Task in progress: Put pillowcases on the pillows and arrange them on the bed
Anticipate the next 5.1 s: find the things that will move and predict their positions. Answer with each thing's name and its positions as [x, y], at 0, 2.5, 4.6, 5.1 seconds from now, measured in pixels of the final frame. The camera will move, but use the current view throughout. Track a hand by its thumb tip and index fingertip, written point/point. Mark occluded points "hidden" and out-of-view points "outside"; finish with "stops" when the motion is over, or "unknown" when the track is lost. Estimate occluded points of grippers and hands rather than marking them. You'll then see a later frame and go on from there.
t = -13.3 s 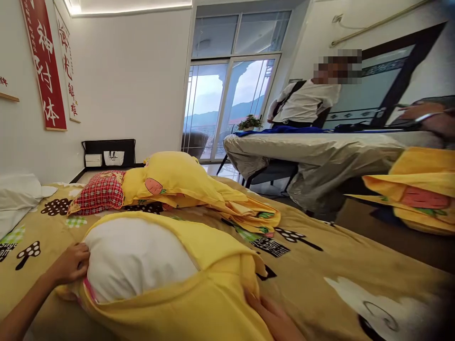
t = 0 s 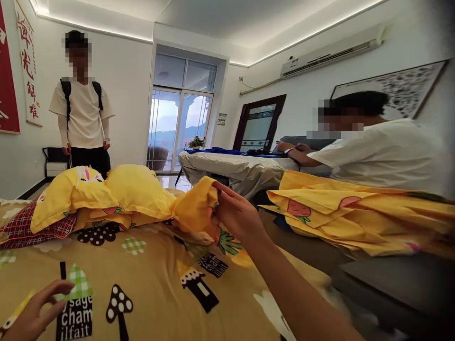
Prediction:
yellow cartoon pillowcase: [199, 210] [91, 265] hidden hidden
left hand: [63, 301]/[72, 287] outside unknown
right hand: [219, 190]/[210, 181] [148, 172]/[152, 181] unknown

